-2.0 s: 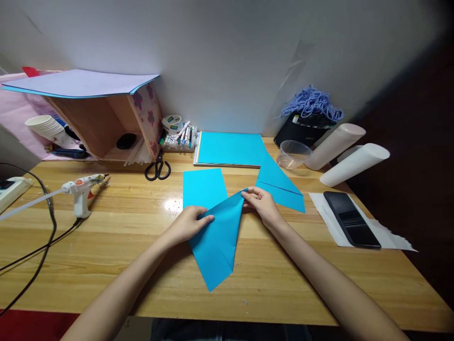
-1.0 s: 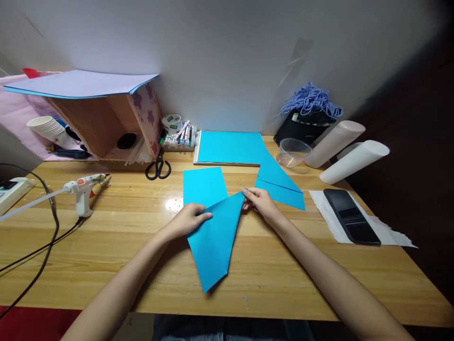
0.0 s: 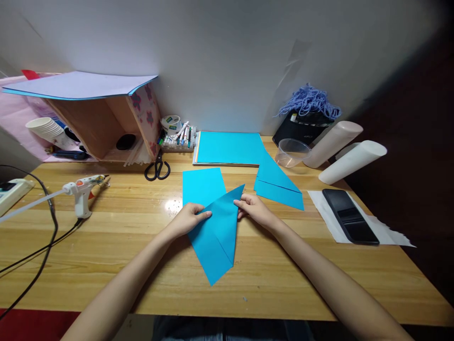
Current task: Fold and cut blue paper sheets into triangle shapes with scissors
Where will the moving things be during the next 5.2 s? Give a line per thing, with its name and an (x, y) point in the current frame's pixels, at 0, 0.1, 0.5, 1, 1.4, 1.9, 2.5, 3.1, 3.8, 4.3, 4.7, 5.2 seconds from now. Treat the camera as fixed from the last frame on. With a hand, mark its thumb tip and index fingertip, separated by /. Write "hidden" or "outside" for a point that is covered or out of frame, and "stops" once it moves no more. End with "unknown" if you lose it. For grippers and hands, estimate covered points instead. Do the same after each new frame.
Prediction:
blue paper sheet: (216, 235) (217, 235) (217, 231) (221, 224) (222, 234) (217, 216) (225, 216) (224, 225) (224, 233) (228, 215) (254, 175) (277, 178)
blue paper sheet: (202, 187) (202, 187) (202, 187) (202, 187) (202, 187) (202, 187) (202, 187) (202, 187) (202, 187) (202, 187) (202, 187) (213, 199)
left hand: (213, 212)/(200, 220) (212, 212)/(200, 220) (212, 210)/(200, 218) (213, 205)/(204, 214) (231, 195)/(215, 201) (210, 172)/(203, 181) (214, 191)/(218, 187) (226, 201)/(226, 203) (221, 202)/(221, 205) (194, 187)/(193, 191) (179, 181)/(179, 186) (194, 190)/(188, 180)
right hand: (233, 201)/(235, 206) (234, 198)/(238, 205) (232, 201)/(235, 207) (230, 200)/(237, 208) (228, 206)/(236, 214) (232, 202)/(231, 208) (238, 196)/(236, 197) (238, 200)/(236, 202) (235, 202)/(232, 206) (247, 190)/(246, 194) (273, 175)/(272, 174) (294, 182)/(295, 179)

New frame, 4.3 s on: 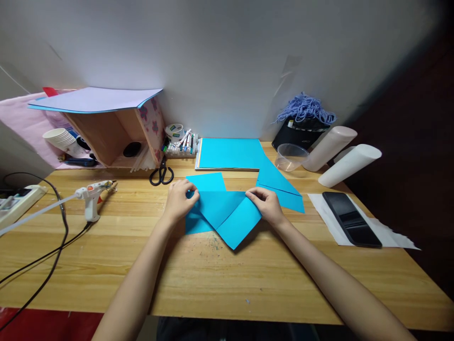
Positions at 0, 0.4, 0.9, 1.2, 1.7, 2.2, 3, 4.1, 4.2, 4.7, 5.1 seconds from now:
blue paper sheet: (228, 215) (253, 179) (277, 181) (276, 183) stops
blue paper sheet: (206, 184) (206, 184) (215, 201) (218, 205) (211, 199) (182, 169) (237, 201) (246, 189) (250, 188) (234, 207) (231, 212)
left hand: (197, 191)/(196, 195) (183, 185)/(183, 190) (196, 194)/(191, 185) (202, 198)/(195, 187) (193, 193)/(187, 183) (159, 175)/(164, 177) (213, 194)/(212, 199) (211, 217)/(207, 201) (211, 219)/(208, 201) (208, 200)/(206, 189) (214, 208)/(212, 191)
right hand: (247, 193)/(246, 197) (272, 178)/(271, 178) (294, 186)/(295, 183) (288, 183)/(287, 178) (242, 205)/(235, 198) (243, 202)/(235, 199) (249, 193)/(248, 187) (258, 188)/(257, 184) (259, 188)/(258, 184) (248, 198)/(244, 192) (248, 203)/(235, 191)

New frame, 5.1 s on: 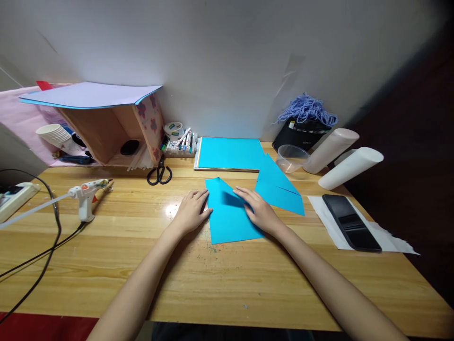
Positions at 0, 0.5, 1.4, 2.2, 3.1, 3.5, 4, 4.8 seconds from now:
blue paper sheet: (230, 214) (224, 216) (224, 218) (227, 220) (221, 233) stops
left hand: (212, 209)/(211, 192) (209, 210)/(210, 189) (211, 211)/(211, 191) (210, 199)/(207, 188) (220, 212)/(207, 218) stops
right hand: (247, 205)/(234, 192) (241, 212)/(227, 207) (239, 215)/(226, 213) (236, 208)/(239, 210) (237, 205)/(234, 204) (244, 196)/(245, 201) (248, 193)/(250, 193) (250, 191)/(249, 192)

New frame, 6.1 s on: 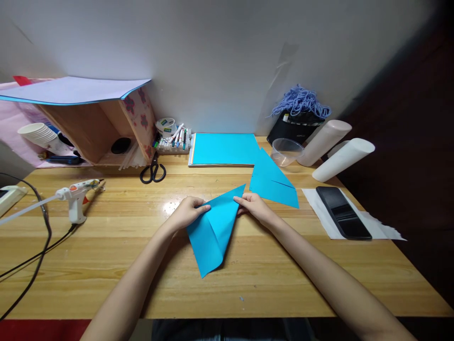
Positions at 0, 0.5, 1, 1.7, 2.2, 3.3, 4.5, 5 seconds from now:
blue paper sheet: (214, 228) (214, 226) (216, 222) (217, 216) (216, 211) (218, 217) (217, 180) (214, 180)
left hand: (212, 206)/(201, 215) (212, 204)/(202, 213) (211, 201)/(209, 209) (208, 197)/(203, 207) (206, 195)/(203, 204) (206, 195)/(205, 205) (213, 197)/(217, 212) (212, 195)/(217, 210)
right hand: (234, 196)/(236, 205) (231, 202)/(231, 209) (229, 204)/(230, 213) (228, 205)/(229, 213) (228, 210)/(229, 218) (227, 212)/(237, 223) (243, 187)/(237, 200) (240, 192)/(237, 197)

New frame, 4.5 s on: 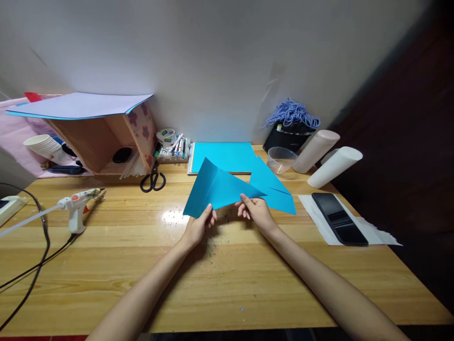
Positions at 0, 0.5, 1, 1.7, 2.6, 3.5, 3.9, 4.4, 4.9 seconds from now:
blue paper sheet: (216, 189) (213, 188) (225, 192) (211, 183) (200, 192) (211, 183) (213, 184) (215, 199) (226, 198)
left hand: (212, 204)/(216, 220) (211, 203)/(216, 217) (220, 209)/(222, 226) (206, 200)/(209, 214) (212, 211)/(214, 218) (187, 199)/(192, 203) (193, 194)/(193, 187) (198, 198)/(193, 204) (217, 210)/(215, 202)
right hand: (241, 195)/(236, 207) (238, 200)/(235, 205) (228, 210)/(229, 217) (257, 186)/(259, 188) (235, 204)/(236, 203) (242, 198)/(244, 198) (243, 197)/(242, 195) (251, 187)/(248, 187) (233, 204)/(236, 207)

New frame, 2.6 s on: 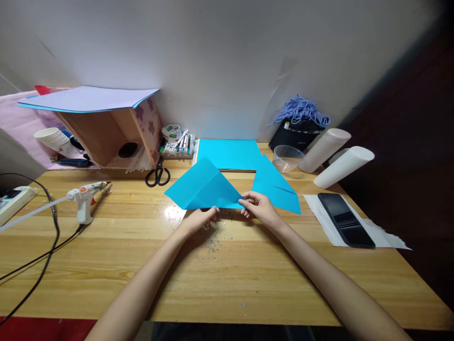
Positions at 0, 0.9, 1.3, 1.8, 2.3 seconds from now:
blue paper sheet: (204, 188) (216, 179) (218, 180) (220, 196) (230, 195)
left hand: (216, 207)/(218, 214) (192, 194)/(196, 198) (198, 190)/(197, 183) (202, 194)/(197, 199) (222, 207)/(220, 199)
right hand: (239, 201)/(240, 200) (246, 195)/(248, 195) (247, 194)/(247, 192) (256, 185)/(252, 185) (237, 201)/(240, 204)

